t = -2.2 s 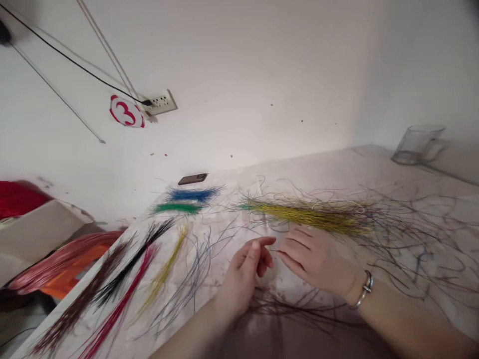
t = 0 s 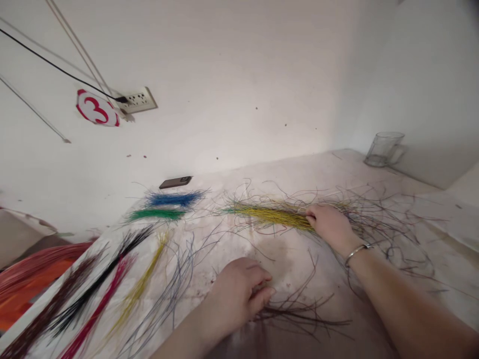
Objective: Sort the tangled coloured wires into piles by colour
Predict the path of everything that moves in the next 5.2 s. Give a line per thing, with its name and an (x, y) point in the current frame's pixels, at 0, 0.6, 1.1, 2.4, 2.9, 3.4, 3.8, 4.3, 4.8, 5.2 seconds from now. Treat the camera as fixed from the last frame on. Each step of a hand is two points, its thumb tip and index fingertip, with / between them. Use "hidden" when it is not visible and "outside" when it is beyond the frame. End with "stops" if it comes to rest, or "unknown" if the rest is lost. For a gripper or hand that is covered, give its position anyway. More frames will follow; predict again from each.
left hand: (272, 291)/(273, 288) (270, 289)/(272, 289) (264, 278)/(269, 280) (273, 301)/(272, 303) unknown
right hand: (310, 216)/(308, 218) (311, 214)/(310, 218) (302, 206)/(300, 205) (313, 210)/(310, 212) (310, 216)/(309, 218) (308, 214)/(307, 217) (304, 217)/(303, 219) (308, 214)/(307, 218) (307, 210)/(307, 210) (305, 210)/(304, 210)

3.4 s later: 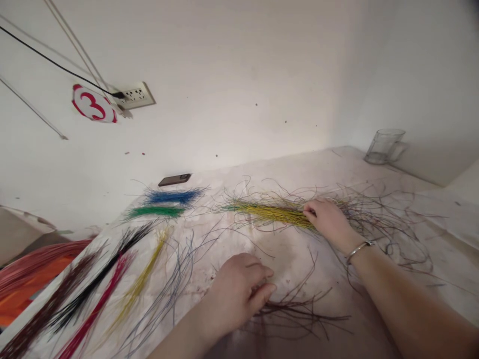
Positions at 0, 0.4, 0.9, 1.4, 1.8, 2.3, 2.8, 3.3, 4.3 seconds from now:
left hand: (272, 287)/(274, 281) (272, 286)/(274, 282) (272, 287)/(274, 284) (272, 287)/(274, 284) (271, 286)/(274, 285) (271, 284)/(274, 283) (261, 267)/(266, 253) (259, 263)/(259, 240) (230, 248)/(228, 229)
right hand: (308, 211)/(306, 214) (304, 214)/(303, 216) (307, 211)/(306, 215) (307, 207)/(306, 208) (305, 207)/(304, 207) (312, 201)/(312, 201) (287, 216)/(287, 217) (261, 264)/(269, 261) (266, 254)/(276, 257)

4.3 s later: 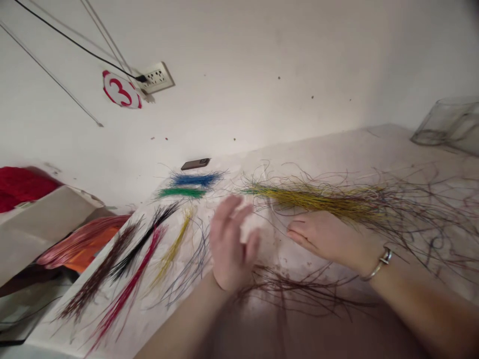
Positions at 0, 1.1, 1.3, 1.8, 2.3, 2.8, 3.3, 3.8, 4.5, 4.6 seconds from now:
bundle of brown wires: (288, 286) (297, 289) (296, 289) (308, 316) (294, 274) (270, 237) (289, 246) (289, 247) (278, 242) (277, 238)
left hand: (254, 226)/(252, 206) (300, 295)/(296, 285) (297, 291)/(293, 287) (314, 332)/(305, 311) (297, 277)/(296, 277) (277, 237)/(285, 243) (293, 250)/(300, 262) (294, 249)/(298, 270) (285, 241)/(286, 259) (284, 238)/(282, 253)
right hand: (288, 234)/(299, 239) (304, 208)/(312, 219) (304, 208)/(313, 219) (306, 208)/(308, 217) (307, 208)/(307, 215) (306, 204)/(303, 209) (278, 231)/(260, 242) (301, 206)/(275, 220) (337, 179)/(302, 189) (287, 221)/(268, 226)

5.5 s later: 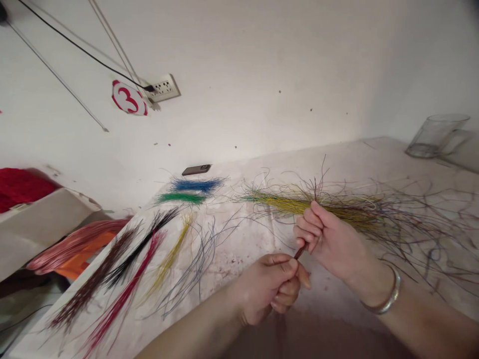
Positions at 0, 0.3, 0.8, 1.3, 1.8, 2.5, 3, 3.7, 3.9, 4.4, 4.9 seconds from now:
bundle of brown wires: (299, 252) (307, 249) (323, 236) (342, 217) (341, 220) (294, 245) (291, 250) (293, 249) (293, 250) (292, 252) (243, 238)
left hand: (298, 259)/(304, 286) (301, 262)/(306, 290) (304, 266)/(306, 293) (303, 269)/(309, 295) (278, 240)/(291, 252) (299, 257)/(301, 274) (298, 260)/(304, 276) (294, 256)/(310, 280) (301, 270)/(311, 277) (299, 262)/(303, 276) (244, 225)/(244, 253)
right hand: (310, 200)/(322, 227) (316, 196)/(330, 219) (331, 191)/(346, 208) (348, 182)/(366, 200) (345, 182)/(362, 202) (296, 213)/(295, 238) (288, 220)/(287, 243) (291, 219)/(290, 241) (289, 220)/(290, 242) (290, 219)/(292, 241) (282, 228)/(265, 250)

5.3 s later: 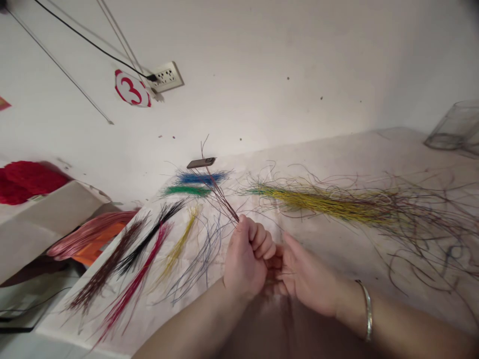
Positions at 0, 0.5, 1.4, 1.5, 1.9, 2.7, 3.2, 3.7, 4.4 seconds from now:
bundle of brown wires: (245, 229) (247, 230) (260, 233) (262, 234) (266, 238) (274, 239) (273, 239) (267, 231) (287, 239)
left hand: (246, 214)/(251, 242) (238, 211)/(244, 232) (254, 215)/(266, 225) (257, 217)/(271, 227) (263, 221)/(282, 234) (268, 224)/(290, 230) (269, 224)/(289, 229) (275, 225)/(282, 239) (289, 239)/(294, 258)
right hand: (283, 233)/(263, 255) (267, 256)/(275, 275) (300, 288)/(298, 294) (310, 291)/(307, 301) (334, 282)/(336, 290) (336, 274)/(337, 280) (311, 271)/(318, 283) (284, 254)/(291, 260) (286, 236)/(289, 238)

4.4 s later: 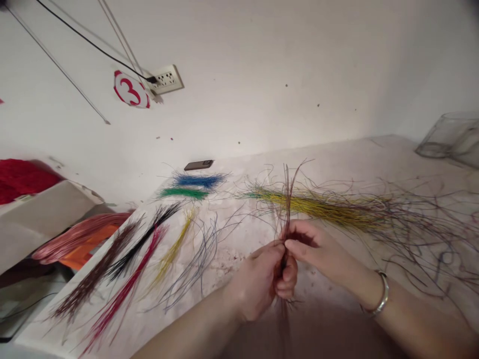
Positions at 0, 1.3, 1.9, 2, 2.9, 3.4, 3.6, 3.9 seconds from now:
bundle of brown wires: (284, 244) (293, 258) (295, 258) (301, 255) (296, 251) (295, 254) (293, 248) (292, 247)
left hand: (286, 244)/(291, 264) (294, 254)/(322, 271) (305, 260)/(285, 277) (306, 261)/(293, 279) (296, 253)/(292, 272) (296, 255)/(291, 274) (293, 251)/(290, 269) (293, 253)/(295, 267)
right hand: (283, 241)/(286, 243) (289, 242)/(282, 252) (281, 263)/(266, 258) (282, 252)/(276, 262) (320, 198)/(325, 227) (371, 183)/(369, 194) (377, 179)/(358, 191) (304, 215)/(303, 221)

